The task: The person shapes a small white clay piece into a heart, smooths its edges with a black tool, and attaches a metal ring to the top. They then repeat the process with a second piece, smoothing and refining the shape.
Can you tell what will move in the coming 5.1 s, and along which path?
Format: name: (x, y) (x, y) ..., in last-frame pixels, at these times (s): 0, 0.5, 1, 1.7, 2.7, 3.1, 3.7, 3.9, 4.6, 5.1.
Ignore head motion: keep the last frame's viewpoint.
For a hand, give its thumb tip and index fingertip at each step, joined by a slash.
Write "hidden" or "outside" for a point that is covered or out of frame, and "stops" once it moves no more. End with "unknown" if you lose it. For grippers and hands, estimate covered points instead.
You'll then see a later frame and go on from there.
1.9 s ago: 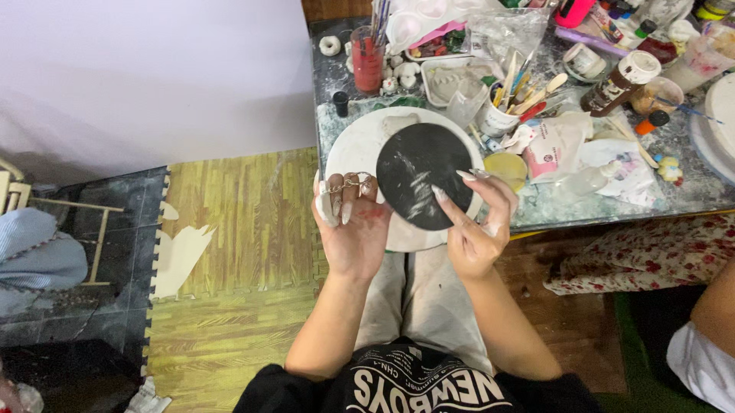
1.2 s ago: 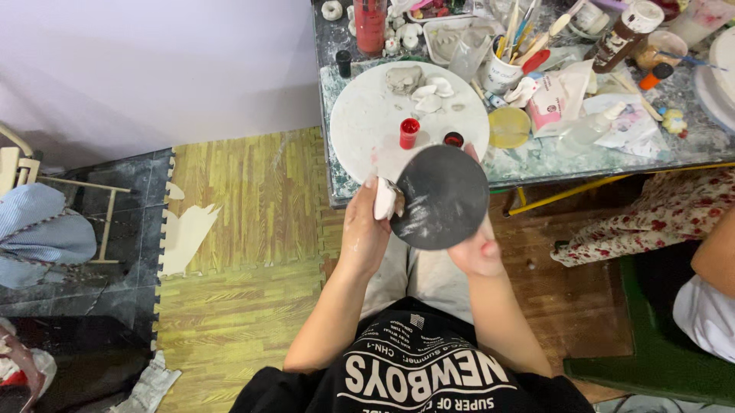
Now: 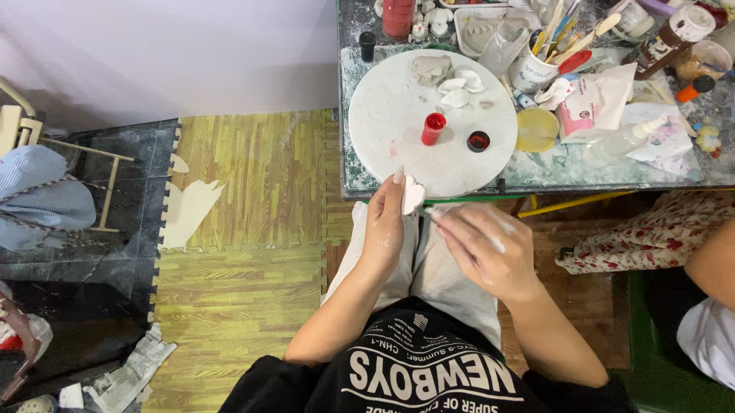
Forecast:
right hand: (439, 225)/(441, 212) (441, 220)/(440, 211) (445, 213)/(442, 204) (443, 209)/(435, 202) (441, 211)/(431, 204) stops

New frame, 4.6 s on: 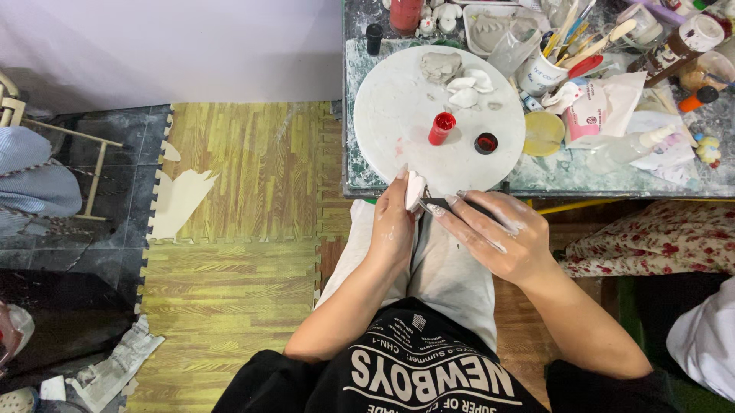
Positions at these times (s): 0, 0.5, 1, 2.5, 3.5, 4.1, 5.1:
round sandpaper disc, black with grey printed back: (469, 208) (472, 205) (473, 203) (478, 198) (483, 196) (476, 202) (477, 196)

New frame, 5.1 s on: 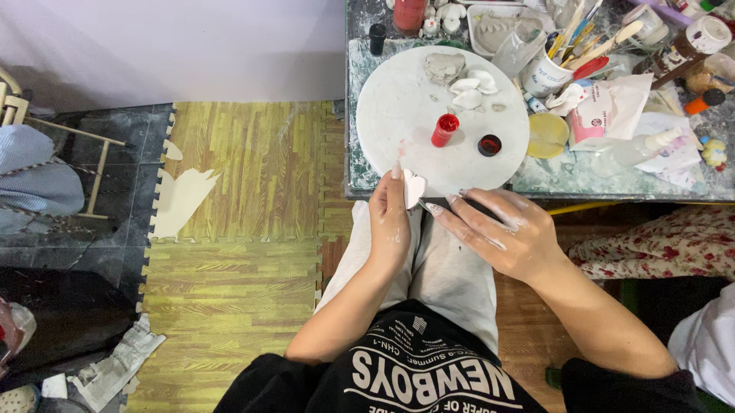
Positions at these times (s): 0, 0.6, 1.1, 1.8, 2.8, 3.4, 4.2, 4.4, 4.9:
round sandpaper disc, black with grey printed back: (473, 206) (478, 199) (475, 205) (474, 204) (472, 205) (490, 213) (317, 196) (287, 209) (250, 228)
white clay heart: (413, 189) (416, 189) (415, 189) (414, 187) (413, 188) (407, 189) (301, 187) (281, 195) (261, 205)
left hand: (395, 174)/(418, 178) (396, 173)/(417, 181) (396, 172)/(418, 179) (395, 173)/(417, 173) (394, 171)/(418, 172) (392, 180)/(413, 170) (282, 178)/(302, 182) (261, 187)/(283, 188) (240, 200)/(260, 196)
right hand: (459, 217)/(441, 206) (461, 213)/(446, 202) (456, 220)/(444, 208) (451, 218)/(439, 208) (451, 218)/(437, 207) (471, 203)/(482, 194) (335, 193)/(321, 188) (310, 208)/(292, 207) (287, 229)/(259, 230)

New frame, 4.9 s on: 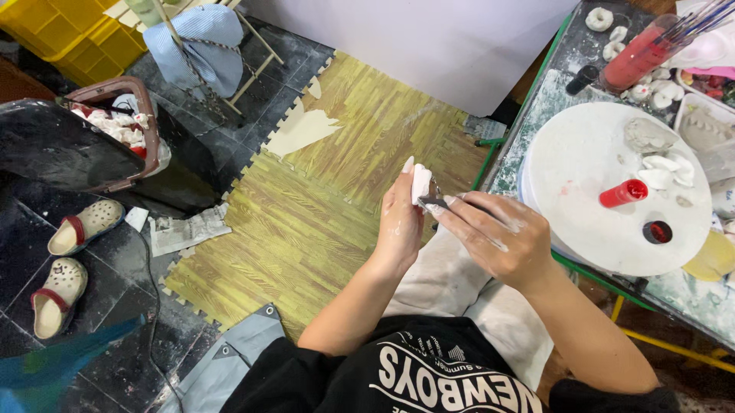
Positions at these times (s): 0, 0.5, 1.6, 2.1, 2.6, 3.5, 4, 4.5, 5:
round sandpaper disc, black with grey printed back: (464, 206) (471, 207) (502, 202) (628, 262) outside outside stops
white clay heart: (420, 185) (417, 183) (431, 184) (482, 198) (572, 220) (622, 247) (601, 235) (606, 244) (598, 242)
left hand: (407, 171)/(424, 177) (399, 171)/(419, 176) (412, 169)/(431, 178) (480, 178)/(483, 198) (582, 200)/(569, 229) (604, 221)/(601, 241) (591, 209)/(590, 232) (597, 217)/(611, 236) (590, 217)/(603, 235)
right hand: (457, 221)/(443, 210) (458, 213)/(444, 206) (478, 213)/(476, 205) (605, 246)/(646, 247) outside (634, 265)/(648, 278) (624, 245)/(627, 262) (610, 259)/(618, 273) (601, 273)/(613, 286)

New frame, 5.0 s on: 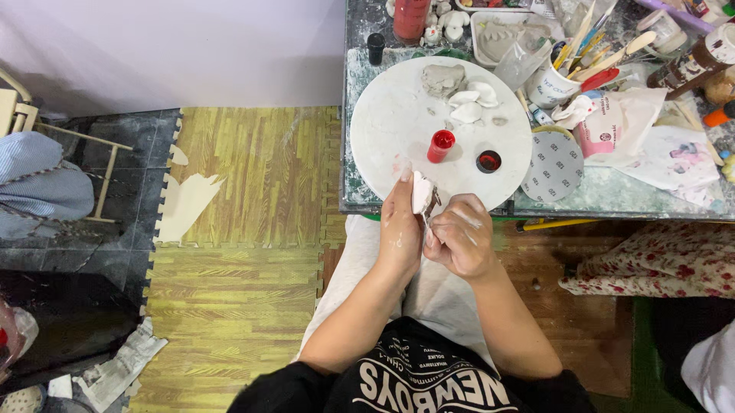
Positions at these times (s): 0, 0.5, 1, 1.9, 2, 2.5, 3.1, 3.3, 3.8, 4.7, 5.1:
white clay heart: (421, 193) (408, 187) (404, 187) (425, 193) (426, 195) (421, 194) (427, 198) stops
left hand: (404, 175)/(422, 185) (392, 173)/(410, 164) (387, 168)/(406, 158) (413, 176)/(433, 182) (413, 184)/(431, 184) (407, 177)/(429, 176) (404, 177)/(423, 191) (408, 184)/(419, 203) (405, 182)/(418, 201) (413, 181)/(434, 185) (411, 178)/(433, 169)
right hand: (424, 226)/(437, 232) (456, 216)/(457, 226) (469, 205)/(467, 203) (448, 241)/(467, 233) (440, 240)/(463, 244) (442, 224)/(466, 228) (444, 217)/(460, 212) (441, 204)/(450, 209) (441, 208)/(447, 218) (433, 218)/(451, 184) (431, 205)/(437, 182)

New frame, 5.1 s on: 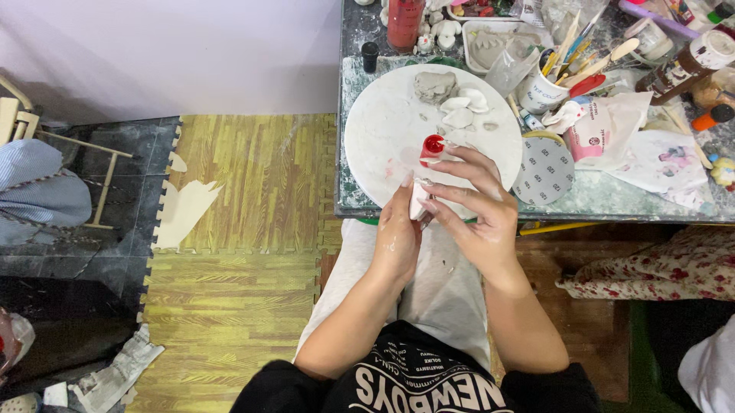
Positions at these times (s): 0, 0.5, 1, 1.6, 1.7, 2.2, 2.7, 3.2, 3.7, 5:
white clay heart: (419, 200) (417, 199) (421, 201) (436, 198) (437, 200) (446, 203) (441, 203) (437, 206) (429, 201) (451, 217)
left hand: (403, 183)/(425, 174) (400, 184)/(421, 175) (401, 182)/(422, 196) (415, 188)/(432, 196) (417, 191)/(432, 198) (423, 202)/(439, 197) (421, 198)/(446, 198) (419, 200)/(444, 204) (420, 193)/(434, 204) (449, 238)/(432, 222)
right hand: (421, 208)/(427, 186) (415, 218)/(425, 192) (465, 180)/(452, 179) (426, 224)/(459, 186) (430, 221)/(458, 183) (437, 223)/(461, 185) (436, 222)/(455, 191) (451, 242)/(451, 211) (539, 195)/(557, 182) (446, 240)/(459, 196)

